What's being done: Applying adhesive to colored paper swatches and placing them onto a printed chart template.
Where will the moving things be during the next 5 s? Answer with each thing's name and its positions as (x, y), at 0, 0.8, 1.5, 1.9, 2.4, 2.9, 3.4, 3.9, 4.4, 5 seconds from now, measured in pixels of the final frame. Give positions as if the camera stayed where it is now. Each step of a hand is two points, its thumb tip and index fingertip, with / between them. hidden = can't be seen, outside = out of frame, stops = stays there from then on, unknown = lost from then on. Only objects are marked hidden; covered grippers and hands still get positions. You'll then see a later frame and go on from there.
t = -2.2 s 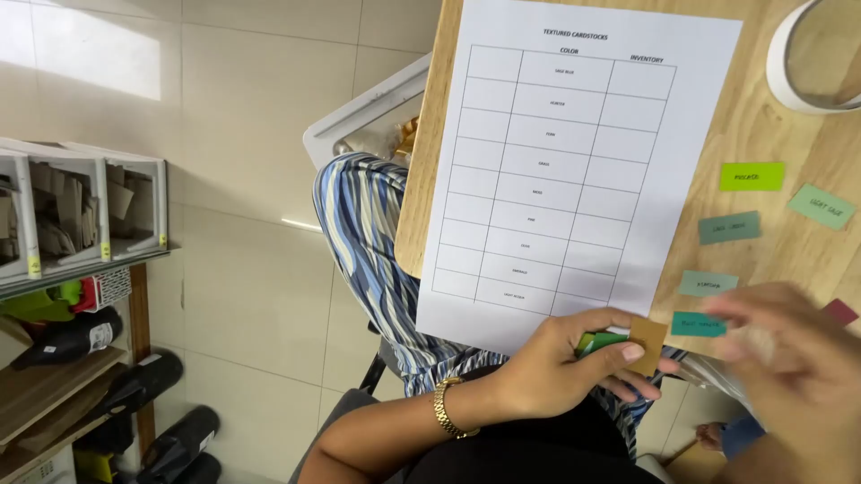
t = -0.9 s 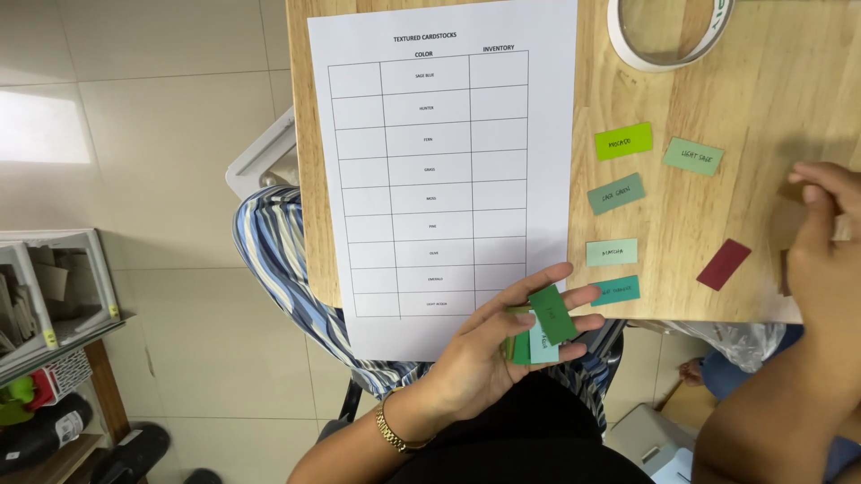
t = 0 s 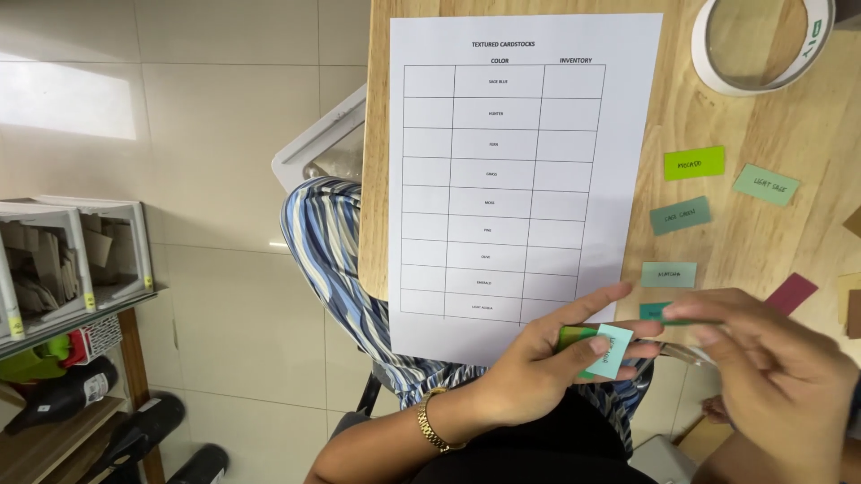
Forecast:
pine green swatch: (686, 320) (664, 275) (437, 242) (432, 230) stops
light aqua swatch: (609, 351) (608, 401) (376, 281) (402, 263) (492, 327) (597, 305) (444, 318) (426, 308) (444, 306) (444, 306)
emerald green swatch: hidden (582, 381) (357, 294) (380, 283) (462, 330) (348, 303) (337, 309) (366, 329) (374, 319) (467, 339)
moss khaki swatch: hidden hidden hidden (378, 316) (440, 346) (352, 331) (343, 339) (366, 357) (366, 359) (390, 357)
left hand: (604, 338)/(632, 288) (600, 395)/(622, 400) (355, 280)/(370, 266) (370, 277)/(386, 242) (476, 332)/(485, 320) (344, 310)/(327, 264) (329, 311)/(337, 296) (358, 327)/(377, 323) (360, 335)/(373, 291) (393, 346)/(397, 301)
right hand: (694, 324)/(678, 309) (686, 279)/(698, 265) (440, 263)/(438, 242) (437, 246)/(436, 227) (496, 333)/(500, 328) (609, 321)/(623, 309) (460, 322)/(458, 317) (437, 310)/(435, 309) (452, 309)/(451, 313) (484, 346)/(485, 338)

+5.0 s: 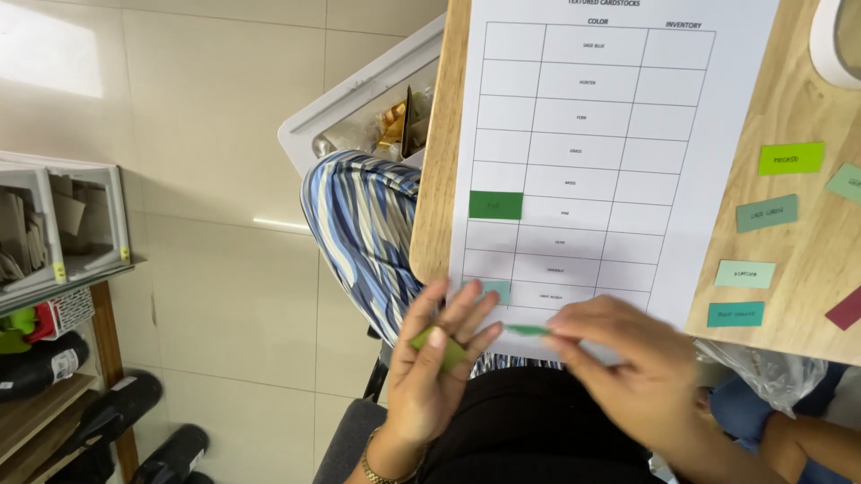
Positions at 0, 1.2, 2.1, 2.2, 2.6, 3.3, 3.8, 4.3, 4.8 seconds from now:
emerald green swatch: (529, 329) (610, 245) (492, 269) stops
moss khaki swatch: (439, 346) (392, 299) (418, 290) (436, 291) (534, 304) (661, 209) (494, 170) (506, 182) (508, 184)
olive yellow-green swatch: hidden (397, 326) (394, 313) (433, 316) (475, 317) (389, 300) (388, 299) (387, 299) (466, 287)
grass green swatch: hidden hidden (402, 334) (419, 337) (455, 339) (377, 331) (373, 328) (371, 327) (450, 331)
left hand: (441, 333)/(446, 284) (385, 300)/(392, 260) (403, 308)/(416, 252) (426, 309)/(435, 254) (472, 324)/(483, 280) (386, 307)/(388, 277) (384, 304)/(390, 279) (383, 305)/(390, 280) (451, 306)/(469, 254)
right hand: (549, 338)/(554, 329) (642, 252)/(643, 237) (501, 269)/(505, 266) (489, 297)/(492, 277) (554, 308)/(564, 292) (686, 210)/(681, 204) (508, 166)/(506, 161) (523, 173)/(522, 176) (524, 302)/(524, 281)

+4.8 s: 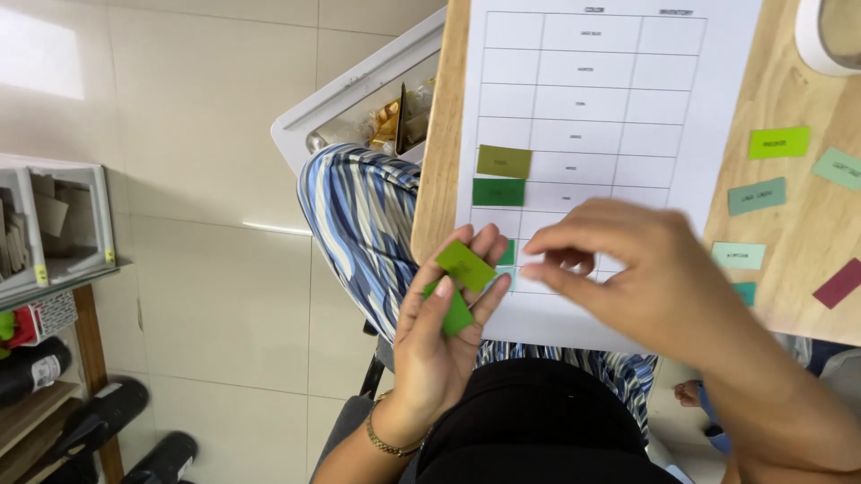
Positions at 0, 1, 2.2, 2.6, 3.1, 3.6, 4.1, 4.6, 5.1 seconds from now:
olive yellow-green swatch: (465, 266) (528, 235) (493, 231) stops
grass green swatch: (451, 308) (416, 277) (536, 257) (728, 113) (569, 136) (499, 135) stops
fern green swatch: hidden hidden (533, 280) (443, 245) (429, 230) (431, 229) (487, 205) (475, 159) (510, 66)
dark hunter green swatch: hidden (421, 309) (467, 292) (410, 277) (402, 271) (396, 274) (438, 260) (438, 226) (414, 220)
left hand: (452, 282)/(468, 232) (400, 277)/(393, 230) (514, 275)/(496, 216) (421, 249)/(404, 203) (385, 245)/(398, 204) (376, 249)/(405, 200) (455, 235)/(452, 168) (444, 192)/(434, 120) (403, 199)/(399, 124)
right hand: (525, 274)/(525, 254) (551, 235)/(545, 222) (541, 274)/(559, 265) (734, 123)/(715, 136) (590, 134)/(587, 119) (514, 129)/(518, 127) (521, 206)/(513, 173) (481, 183)/(490, 165) (531, 63)/(523, 53)

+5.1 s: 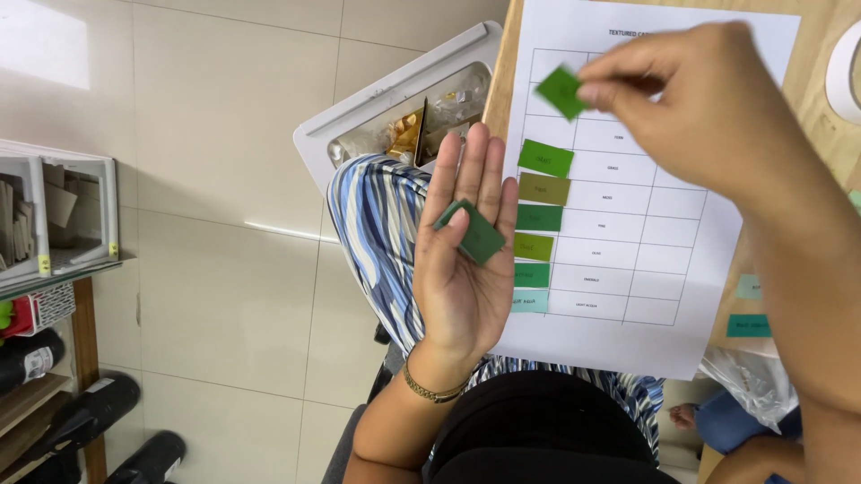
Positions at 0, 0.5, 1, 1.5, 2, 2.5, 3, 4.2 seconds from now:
fern green swatch: (564, 91) (547, 126) stops
dark hunter green swatch: (471, 231) (460, 215) (509, 195) (593, 71) (548, 99) (607, 100) stops
sage blue swatch: hidden (460, 243) (501, 235) (461, 245) (464, 243) (488, 186) (541, 42) (609, 50)
lime avocado swatch: (810, 180) (810, 180) (810, 180) (810, 180) (810, 180) (810, 180) (810, 180) outside
sage green swatch: (785, 228) (785, 228) (785, 228) (785, 228) (785, 228) (785, 228) (785, 228) outside
teal swatch: (748, 325) (748, 325) (748, 325) (748, 325) (748, 325) (748, 325) (748, 325) (809, 306)
left hand: (463, 211)/(456, 139) (413, 206)/(435, 140) (483, 211)/(469, 138) (433, 221)/(436, 161) (428, 218)/(450, 155) (499, 139)/(515, 113) (565, 31)/(548, 19) (494, 199)/(511, 150)
right hand: (585, 90)/(578, 80) (559, 114)/(560, 120) (527, 209)/(530, 191) (622, 67)/(614, 53) (562, 90)/(562, 83) (762, 118)/(767, 107) outside outside

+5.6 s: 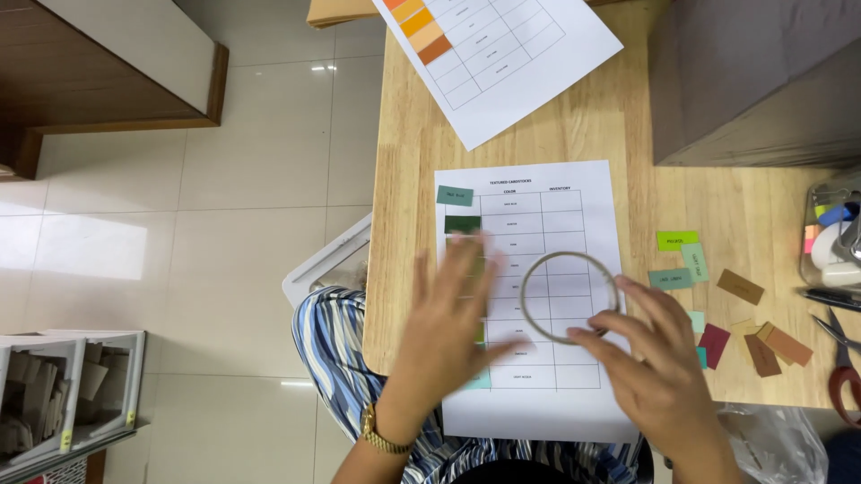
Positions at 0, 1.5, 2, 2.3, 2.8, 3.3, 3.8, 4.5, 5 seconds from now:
white tape roll: (569, 297) (574, 357) (612, 392) (627, 411) (638, 449) (603, 428) (615, 432) (614, 438) (606, 427)
red-handled scissors: (842, 366) (842, 366) (842, 366) (842, 366) outside outside (696, 458) (691, 447) (674, 435)
left hand: (522, 342)/(495, 253) (601, 386)/(576, 308) (608, 396)/(642, 372) (663, 457)/(668, 402) outside/(656, 398) (613, 471)/(615, 374) (622, 479)/(635, 382) outside/(641, 390) (620, 463)/(615, 366)
right hand: (595, 347)/(574, 332) (609, 402)/(622, 377) (650, 416)/(649, 412) (667, 420)/(670, 414) outside outside outside/(717, 466) (703, 461)/(722, 480) (689, 463)/(698, 434)

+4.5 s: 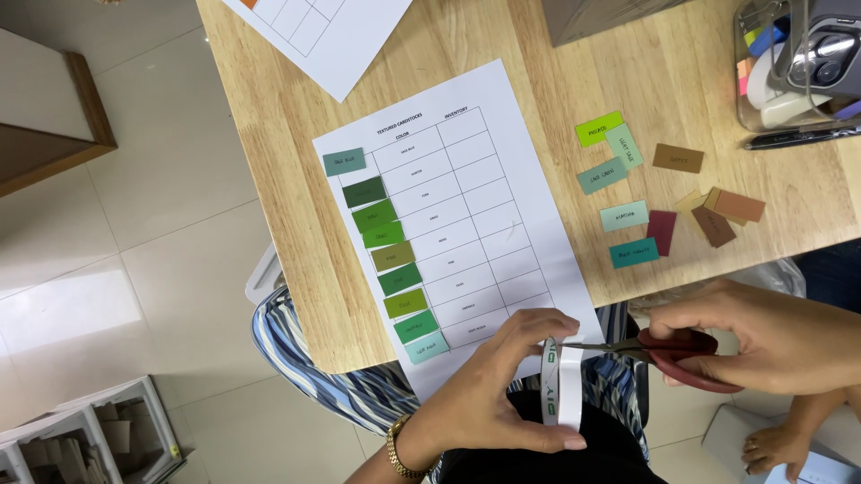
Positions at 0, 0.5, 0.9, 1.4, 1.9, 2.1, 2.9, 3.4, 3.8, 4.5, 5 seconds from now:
white tape roll: (561, 387) (556, 373) (553, 367) (562, 379) (551, 372) (547, 361) (507, 396) (430, 388) (296, 330) (249, 230) (259, 235)
red-handled scissors: (652, 354) (636, 343) (654, 350) (648, 357) (654, 349) (655, 316) (670, 152) (647, 144) stops
small white tape piece: hidden (553, 314) (546, 312) (561, 324) (544, 309) (539, 298) (480, 305) (435, 303) (386, 238) (324, 157) (334, 156)
left hand: (576, 445)/(575, 332) (570, 413)/(549, 308) (564, 406)/(545, 308) (572, 428)/(562, 321) (564, 419)/(539, 302) (572, 415)/(533, 296) (525, 450)/(476, 302) (466, 441)/(412, 304) (334, 359)/(295, 248) (197, 186)/(269, 137) (214, 195)/(270, 143)
right hand: (665, 365)/(686, 380) (654, 368)/(659, 335) (668, 374)/(695, 362) (640, 372)/(670, 373) (661, 374)/(683, 360) (634, 361)/(624, 310) (666, 179)/(690, 152) (458, 300)/(447, 282) (374, 235)/(373, 223) (327, 154)/(331, 160) (343, 160)/(329, 146)

